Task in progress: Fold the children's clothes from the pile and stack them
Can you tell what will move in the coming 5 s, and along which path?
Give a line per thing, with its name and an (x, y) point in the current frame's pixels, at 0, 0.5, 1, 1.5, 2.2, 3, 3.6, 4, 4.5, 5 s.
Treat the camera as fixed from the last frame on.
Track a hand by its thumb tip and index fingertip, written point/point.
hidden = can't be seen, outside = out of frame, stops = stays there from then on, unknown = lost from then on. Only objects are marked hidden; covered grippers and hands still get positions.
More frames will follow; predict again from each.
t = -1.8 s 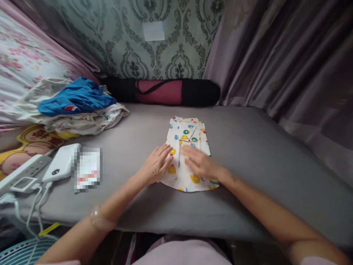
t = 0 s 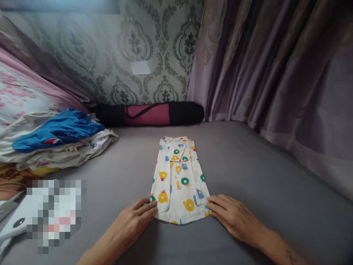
white child's shirt with colorful letter print: (178, 177) (178, 174) (178, 159) stops
left hand: (153, 218)/(161, 211) (153, 212)/(161, 210) (155, 173)/(159, 172) (155, 161)/(156, 155) (164, 184)/(165, 171) (146, 174)/(151, 167) (166, 171)/(170, 163) (174, 173)/(170, 161) (171, 175)/(165, 161) (162, 171)/(160, 161)
right hand: (214, 212)/(205, 206) (217, 207)/(205, 205) (205, 168)/(201, 168) (201, 159)/(198, 154) (177, 172)/(171, 164) (154, 175)/(152, 163) (174, 171)/(173, 160) (179, 171)/(177, 159) (187, 165)/(190, 155) (197, 160)/(202, 152)

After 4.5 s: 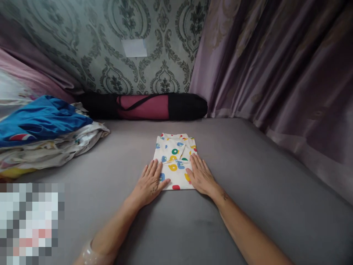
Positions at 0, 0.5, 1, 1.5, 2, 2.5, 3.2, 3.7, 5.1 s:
white child's shirt with colorful letter print: (176, 162) (176, 162) (177, 163) (177, 162) (177, 160) (180, 193) (177, 171) stops
left hand: (168, 181)/(162, 163) (158, 175)/(156, 163) (165, 191)/(166, 183) (160, 181)/(161, 183) (151, 181)/(163, 174) (143, 219)/(153, 213) (156, 159)/(158, 159) (153, 164)/(151, 163) (152, 182)/(155, 171)
right hand: (187, 170)/(190, 157) (198, 163)/(204, 154) (197, 182)/(197, 181) (199, 190)/(196, 182) (205, 180)/(198, 177) (223, 218)/(213, 215) (195, 153)/(196, 154) (200, 157)/(201, 159) (162, 169)/(164, 157)

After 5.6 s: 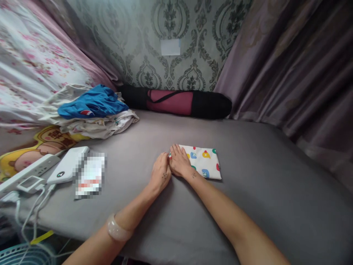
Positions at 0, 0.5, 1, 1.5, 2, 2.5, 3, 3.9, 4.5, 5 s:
white child's shirt with colorful letter print: (196, 162) (196, 162) (196, 162) (196, 162) (196, 162) (205, 136) (195, 153) stops
left hand: (167, 161)/(171, 154) (183, 156)/(187, 149) (187, 156)/(184, 151) (184, 148)/(185, 145) (185, 151)/(184, 148) (186, 136)/(189, 136) (179, 152)/(180, 154) (167, 154)/(171, 154) (173, 152)/(175, 151) (172, 148)/(169, 148)
right hand: (168, 156)/(171, 147) (188, 157)/(188, 148) (197, 154)/(198, 148) (210, 153)/(209, 152) (209, 156)/(206, 153) (226, 147)/(214, 143) (200, 146)/(201, 139) (176, 146)/(178, 137) (190, 147)/(194, 140) (217, 149)/(218, 153)

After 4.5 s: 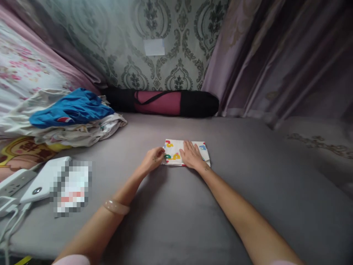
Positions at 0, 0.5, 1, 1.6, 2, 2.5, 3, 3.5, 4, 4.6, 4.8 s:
white child's shirt with colorful letter print: (186, 153) (186, 154) (186, 153) (207, 148) (238, 141) (248, 141) (267, 141) (274, 141) stops
left hand: (163, 154)/(166, 154) (162, 151)/(160, 151) (168, 153)/(165, 155) (188, 144)/(185, 138) (215, 145)/(216, 139) (215, 152)/(212, 145) (216, 152)/(211, 145) (216, 152)/(211, 145) (217, 152)/(212, 145) stops
right hand: (180, 148)/(184, 141) (207, 148)/(208, 152) (201, 153)/(201, 150) (222, 148)/(224, 141) (256, 145)/(247, 142) (259, 147)/(257, 141) (283, 148)/(277, 142) (272, 139)/(272, 137) (267, 138)/(271, 138) (247, 134)/(248, 134) (248, 135)/(247, 135)

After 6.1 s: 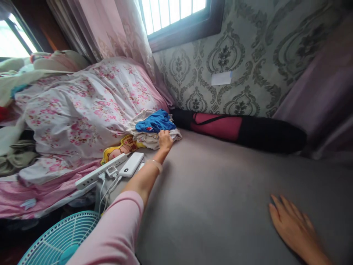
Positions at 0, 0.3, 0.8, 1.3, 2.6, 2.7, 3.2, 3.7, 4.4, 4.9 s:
blue Pepsi T-shirt: (156, 122) (156, 122) (158, 122) (188, 144) (214, 164) (216, 167) (233, 174) (263, 193) (251, 200) (246, 198)
left hand: (170, 137)/(171, 133) (160, 129)/(155, 127) (164, 117)/(164, 119) (202, 125)/(198, 127) (206, 177)/(208, 170) (207, 178)/(208, 170) (215, 183)/(219, 179) (229, 165)/(229, 167) (228, 173)/(223, 171) (228, 165)/(223, 166)
right hand: (272, 210)/(273, 198) (274, 209)/(273, 198) (274, 208)/(274, 198) (261, 181)/(256, 176) (257, 171)/(251, 166) (261, 173)/(256, 167) (276, 166)/(274, 164) (340, 177)/(339, 172) (293, 189)/(284, 186) (294, 185)/(289, 186)

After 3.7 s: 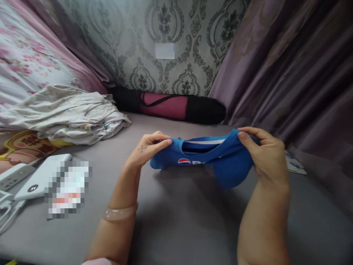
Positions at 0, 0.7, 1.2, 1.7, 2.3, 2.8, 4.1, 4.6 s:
blue Pepsi T-shirt: (200, 158) (194, 165) (192, 164) (191, 161) (198, 112) (207, 120) (210, 111) (211, 109)
left hand: (172, 142)/(173, 144) (174, 149)/(171, 148) (173, 142)/(170, 144) (171, 133)/(171, 136) (176, 38)/(173, 41) (186, 53)/(183, 59) unknown
right hand: (237, 133)/(237, 130) (216, 148)/(212, 148) (216, 146)/(213, 147) (219, 138)/(216, 139) (265, 58)/(255, 59) (250, 61)/(242, 64) (255, 59)/(252, 62) (254, 59)/(251, 63)

